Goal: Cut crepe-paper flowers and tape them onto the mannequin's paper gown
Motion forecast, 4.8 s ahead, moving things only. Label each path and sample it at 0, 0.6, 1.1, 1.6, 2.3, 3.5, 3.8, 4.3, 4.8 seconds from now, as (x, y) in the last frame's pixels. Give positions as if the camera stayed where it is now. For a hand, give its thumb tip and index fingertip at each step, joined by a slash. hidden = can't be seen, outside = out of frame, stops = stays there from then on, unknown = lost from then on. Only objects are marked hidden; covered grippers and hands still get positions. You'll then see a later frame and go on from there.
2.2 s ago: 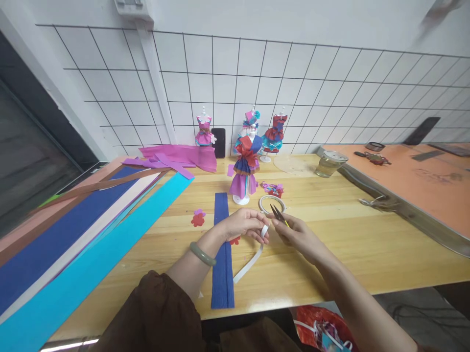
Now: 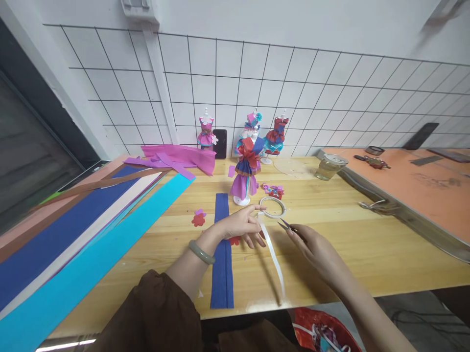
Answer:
yellow and black thread snips: (290, 229) (287, 226) (320, 245) stops
white tape strip: (274, 256) (249, 255) (248, 253) stops
left hand: (265, 232)/(268, 210) (251, 208)/(259, 197) (248, 204)/(254, 194) (247, 202)/(251, 191) (242, 200)/(239, 202) (241, 199)/(238, 201) (240, 199)/(239, 201) (240, 199)/(239, 201) (245, 199)/(244, 200)
right hand: (289, 234)/(285, 231) (283, 228)/(279, 224) (256, 193)/(253, 198) (253, 193)/(254, 200) (247, 200)/(247, 206) stops

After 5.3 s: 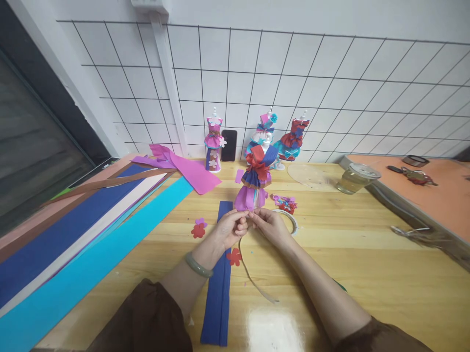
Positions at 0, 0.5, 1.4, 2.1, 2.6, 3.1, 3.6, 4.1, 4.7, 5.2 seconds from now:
white tape strip: (248, 275) (248, 277) (274, 287) (238, 274) stops
red paper flower: (234, 256) (234, 256) (236, 259) (243, 217) (247, 211) stops
right hand: (250, 214)/(248, 219) (244, 235)/(246, 237) (245, 255)/(242, 259) (248, 219)/(249, 217) (252, 210)/(252, 214) (251, 210)/(252, 213) (253, 208)/(255, 211) (255, 209)/(256, 207) (250, 211)/(255, 203) (250, 211)/(255, 203)

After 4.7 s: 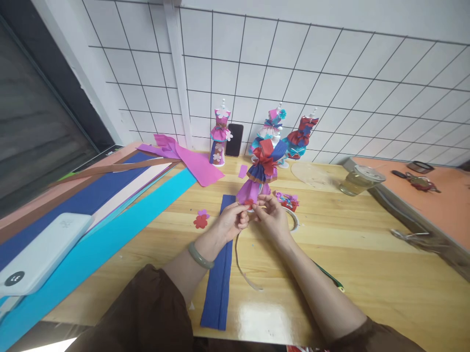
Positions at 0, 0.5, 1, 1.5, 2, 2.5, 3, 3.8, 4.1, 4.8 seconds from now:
right hand: (253, 205)/(259, 198) (254, 205)/(258, 197) (253, 204)/(258, 197) (253, 204)/(258, 197) (254, 204)/(259, 198) (257, 203)/(261, 197) (267, 201)/(266, 196) (306, 185)/(303, 180) (293, 136)/(286, 128) (276, 127)/(273, 129)

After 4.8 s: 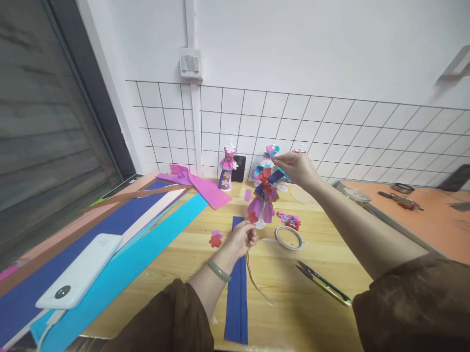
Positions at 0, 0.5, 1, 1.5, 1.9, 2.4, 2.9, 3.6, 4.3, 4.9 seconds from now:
red paper flower: (253, 217) (246, 213) (242, 211) (245, 212) (247, 211) (246, 210) (242, 211) (246, 209) stops

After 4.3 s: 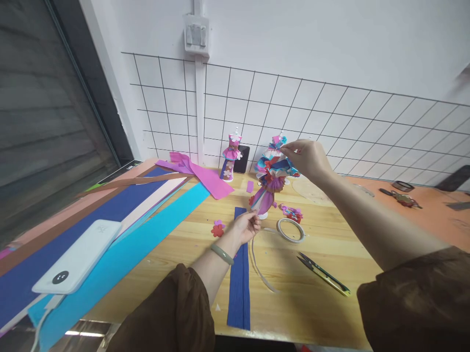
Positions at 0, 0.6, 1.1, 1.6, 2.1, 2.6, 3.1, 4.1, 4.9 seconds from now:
white tape strip: (254, 261) (254, 261) (254, 261) (254, 261) (254, 261) (254, 261) (254, 261) (284, 270) (293, 274)
left hand: (258, 212)/(256, 214) (258, 213)/(257, 213) (257, 212)/(256, 212) (257, 211)/(256, 212) (257, 211)/(255, 212) (256, 212)/(255, 212) (255, 212)/(256, 212) (254, 213)/(256, 212) (281, 248)/(276, 255)
right hand: (283, 150)/(279, 153) (286, 150)/(283, 148) (288, 154)/(285, 150) (317, 183)/(314, 175) (330, 270)/(321, 258) (336, 284)/(326, 275) (297, 255)/(289, 248) (280, 259)/(276, 265) (288, 263)/(283, 270)

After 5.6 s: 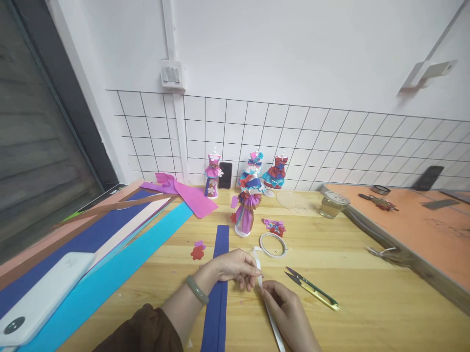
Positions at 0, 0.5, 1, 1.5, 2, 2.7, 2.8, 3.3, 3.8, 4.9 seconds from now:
white tape strip: (266, 301) (263, 302) (262, 304) (262, 303) (260, 302) (258, 304) (257, 304) (254, 306) (251, 304) (244, 306)
left hand: (262, 275)/(257, 279) (259, 265)/(258, 268) (258, 262)/(255, 265) (260, 261)/(252, 252) (258, 256)/(253, 251) (255, 255)/(253, 255) (256, 255)/(253, 254) (257, 259)/(256, 255) (257, 262)/(256, 256) (257, 262)/(259, 262)
right hand: (261, 289)/(259, 296) (261, 292)/(257, 298) (262, 292)/(258, 301) (262, 293)/(259, 302) (262, 294)/(260, 304) (259, 295)/(256, 305) (258, 296)/(255, 304) (262, 278)/(259, 283) (257, 260)/(251, 259) (259, 258)/(256, 263)

